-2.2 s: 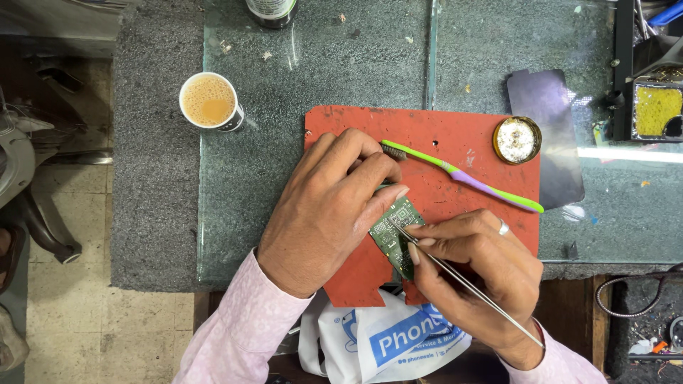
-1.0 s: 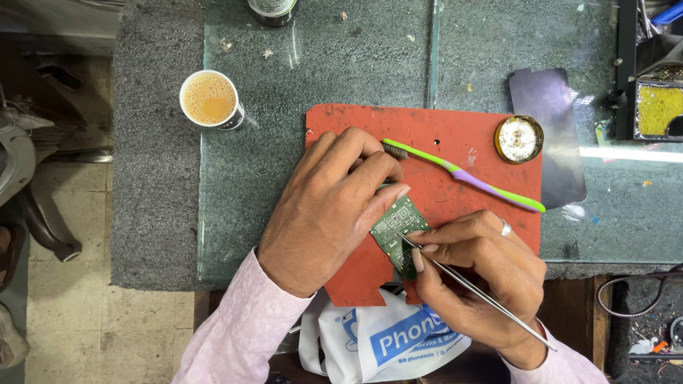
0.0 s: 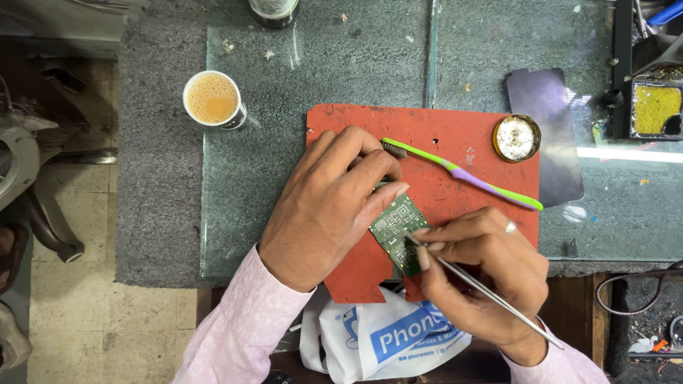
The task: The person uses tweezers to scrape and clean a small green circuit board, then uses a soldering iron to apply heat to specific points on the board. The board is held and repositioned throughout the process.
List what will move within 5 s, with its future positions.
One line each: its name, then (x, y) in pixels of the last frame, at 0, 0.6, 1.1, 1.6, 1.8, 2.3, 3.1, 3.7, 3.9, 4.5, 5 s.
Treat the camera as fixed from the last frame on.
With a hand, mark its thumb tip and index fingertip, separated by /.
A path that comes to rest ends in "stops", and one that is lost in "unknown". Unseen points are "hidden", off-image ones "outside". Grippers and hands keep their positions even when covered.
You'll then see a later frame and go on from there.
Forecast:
metal tweezers: (485, 291) (606, 160) (572, 63) outside stops
white plastic bag with blue print: (391, 334) (391, 334) (391, 334) (391, 334) (391, 334) (388, 326) (368, 311) (391, 331) stops
left hand: (403, 194)/(390, 177) (404, 181)/(388, 168) (403, 176)/(388, 160) (407, 176)/(388, 162) (396, 154)/(385, 149) (388, 143)/(382, 139) (391, 152)/(381, 145) (401, 173)/(395, 161) (403, 171)/(396, 160) (403, 174)/(396, 161) (397, 174)/(391, 162)
right hand: (422, 246)/(443, 250) (580, 148)/(593, 131) outside outside (540, 292)/(514, 246) (304, 315)/(280, 294) (287, 277)/(271, 252) outside outside outside outside

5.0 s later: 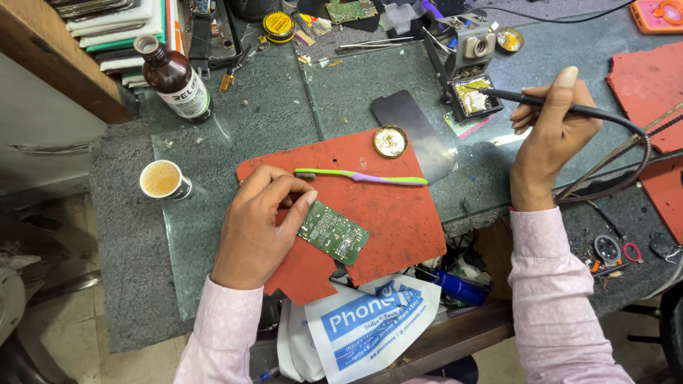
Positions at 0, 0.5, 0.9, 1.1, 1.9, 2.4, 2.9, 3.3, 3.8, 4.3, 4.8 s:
right hand: (573, 75)/(530, 104) (557, 80)/(521, 104) (555, 85)/(520, 105) stops

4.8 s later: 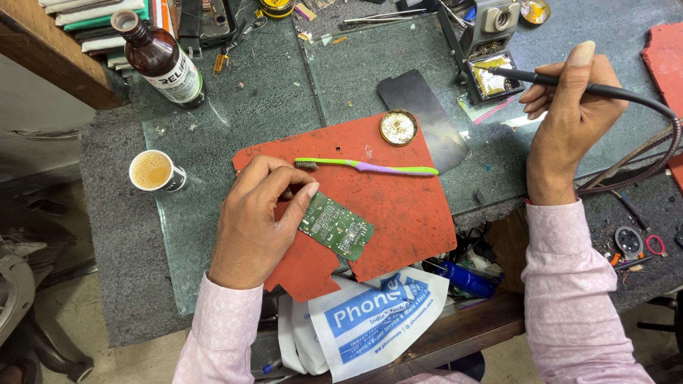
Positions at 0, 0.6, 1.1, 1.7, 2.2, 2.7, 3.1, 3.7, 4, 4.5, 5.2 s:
black soldering iron: (542, 79) (542, 79) (542, 78) (543, 78) (544, 78) (543, 82) (543, 84) (542, 86) (541, 87) (543, 87) (591, 59)
right hand: (584, 59)/(544, 85) (584, 57)/(543, 83) (585, 58)/(544, 85) (585, 58)/(544, 84) (586, 56)/(545, 83) (576, 55)/(559, 70) (573, 61)/(562, 66) (570, 70)/(561, 63) (570, 72)/(561, 65) (573, 73)/(563, 67) (592, 62)/(590, 64)

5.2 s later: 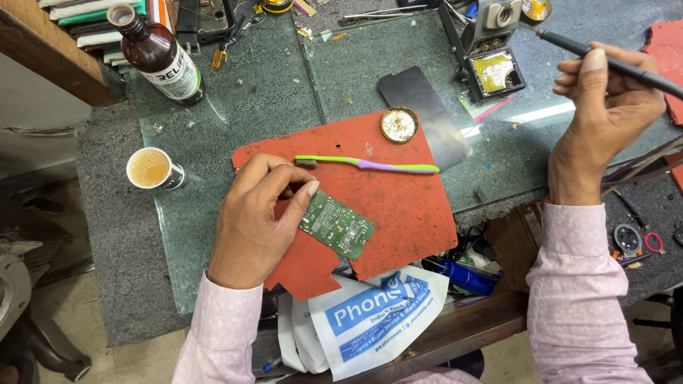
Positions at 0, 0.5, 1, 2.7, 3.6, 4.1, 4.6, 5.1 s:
black soldering iron: (592, 55) (594, 71) stops
right hand: (593, 58)/(591, 60) (611, 54)/(595, 89) (608, 56)/(595, 89) stops

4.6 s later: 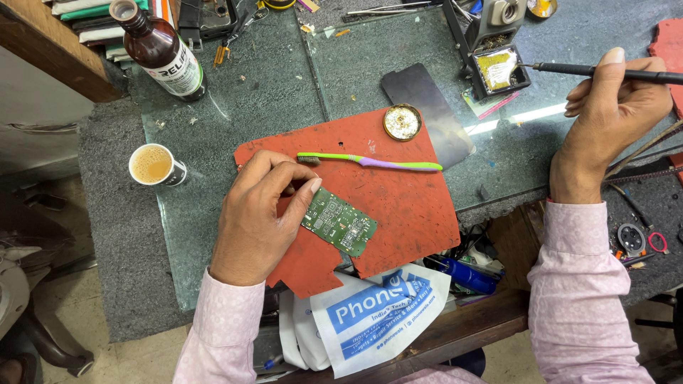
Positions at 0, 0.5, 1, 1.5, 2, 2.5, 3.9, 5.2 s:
black soldering iron: (594, 70) (596, 70) (617, 71) (542, 75) (458, 166) (468, 154) (472, 166) (477, 169)
right hand: (614, 55)/(599, 86) (616, 54)/(600, 86) (638, 62)/(612, 88) (555, 96)/(536, 88) (440, 158)/(453, 165) (463, 138)/(464, 162) (432, 139)/(443, 141) (436, 143)/(444, 142)

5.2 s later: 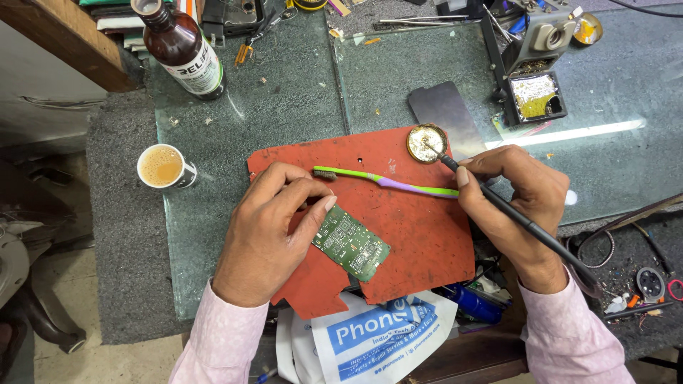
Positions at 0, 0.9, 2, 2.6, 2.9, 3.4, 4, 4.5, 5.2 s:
black soldering iron: (502, 206) (496, 204) (498, 204) (497, 204) (506, 201) (484, 213) (457, 261) (434, 291) (434, 295)
right hand: (460, 173)/(469, 173) (458, 170)/(465, 173) (458, 170)/(466, 175) (458, 170)/(466, 174) (473, 172)/(480, 175) (491, 196)/(474, 209) (412, 256)/(414, 232) (383, 264)/(384, 248) (383, 269)/(386, 252)

